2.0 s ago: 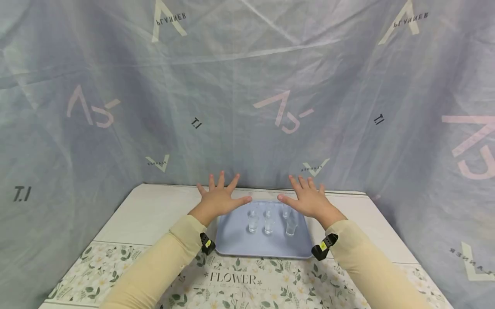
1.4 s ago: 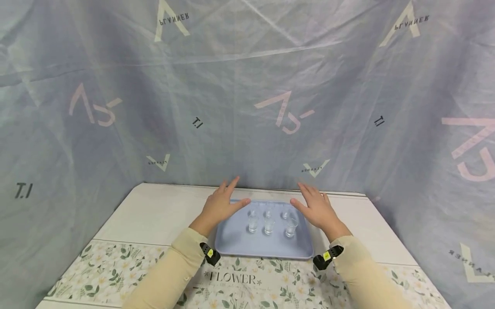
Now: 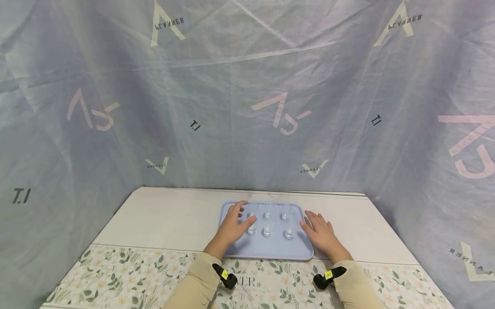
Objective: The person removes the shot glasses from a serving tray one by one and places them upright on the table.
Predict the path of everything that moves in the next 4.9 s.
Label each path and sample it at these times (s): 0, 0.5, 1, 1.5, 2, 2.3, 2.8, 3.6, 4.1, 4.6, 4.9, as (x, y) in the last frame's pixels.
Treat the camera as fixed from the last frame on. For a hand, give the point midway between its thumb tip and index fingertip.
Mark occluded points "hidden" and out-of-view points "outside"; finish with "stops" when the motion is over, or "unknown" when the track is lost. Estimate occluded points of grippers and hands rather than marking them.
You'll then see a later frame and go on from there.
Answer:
clear shot glass: (251, 227) (251, 227) (251, 227) (250, 226) (250, 226) (246, 223) (237, 213) (217, 207) (209, 206) (208, 209) (208, 210)
left hand: (252, 209) (254, 213) (256, 216) (255, 217) (254, 216) (248, 210) (238, 201) (218, 195) (211, 197) (210, 201) (210, 203)

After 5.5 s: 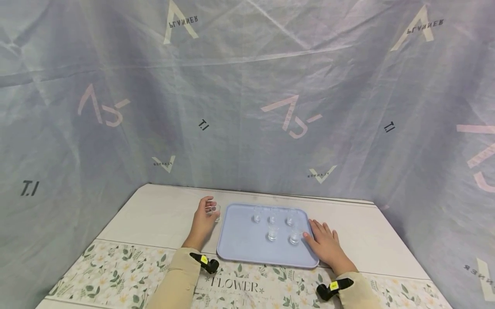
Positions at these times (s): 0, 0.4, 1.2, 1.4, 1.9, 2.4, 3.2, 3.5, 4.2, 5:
clear shot glass: (257, 215) (257, 215) (257, 215) (257, 215) (257, 215) (257, 215) (256, 214) (257, 214) (249, 214) (238, 207)
left hand: (216, 205) (217, 205) (224, 195) (232, 195) (251, 199) (258, 205) (261, 207) (260, 206) (253, 203) (239, 196)

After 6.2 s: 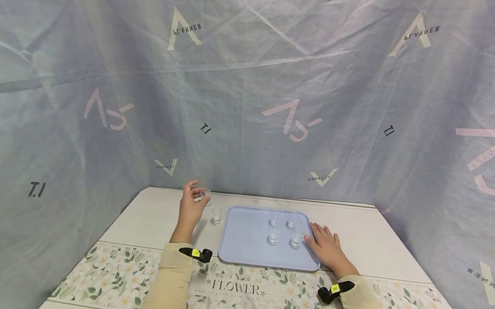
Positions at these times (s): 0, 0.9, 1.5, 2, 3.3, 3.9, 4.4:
clear shot glass: (204, 197) (194, 205) (194, 211) (196, 211) stops
left hand: (204, 189) (193, 198) (193, 204) (194, 205) (198, 204) (200, 193) (211, 192)

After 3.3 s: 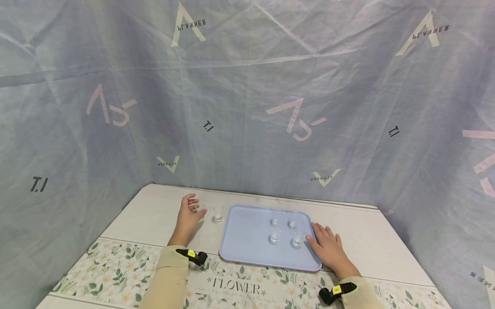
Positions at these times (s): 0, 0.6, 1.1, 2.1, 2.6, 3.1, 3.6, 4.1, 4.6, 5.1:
left hand: (200, 202) (202, 191) (213, 190) (241, 199) (254, 207) (270, 217) (280, 221) (279, 223) stops

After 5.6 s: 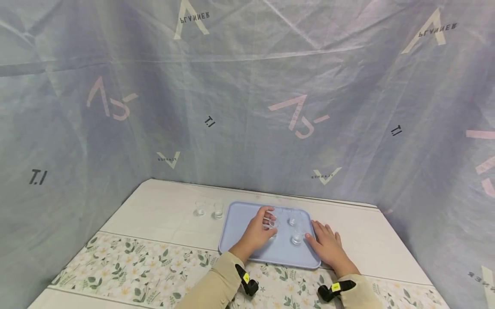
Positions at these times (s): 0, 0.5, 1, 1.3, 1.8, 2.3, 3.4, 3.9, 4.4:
clear shot glass: (271, 231) (265, 229) (252, 222) (243, 219) (230, 214) (221, 215) (215, 221) stops
left hand: (276, 220) (269, 217) (255, 213) (245, 210) (232, 205) (223, 203) (217, 209) (217, 210) (216, 203)

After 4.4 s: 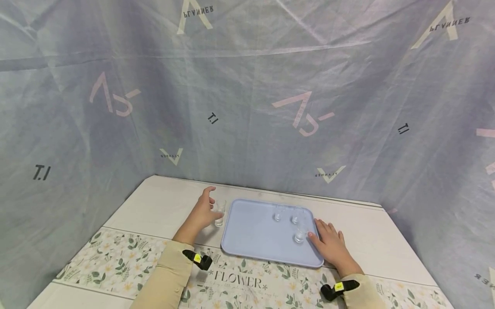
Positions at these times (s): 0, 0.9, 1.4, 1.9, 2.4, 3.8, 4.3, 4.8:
clear shot glass: (277, 214) (277, 214) (277, 214) (277, 214) (278, 214) (268, 215) (255, 207) (240, 205)
left hand: (218, 200) (253, 196) (272, 203) (281, 205) (281, 204) (272, 203) (258, 194) (241, 193)

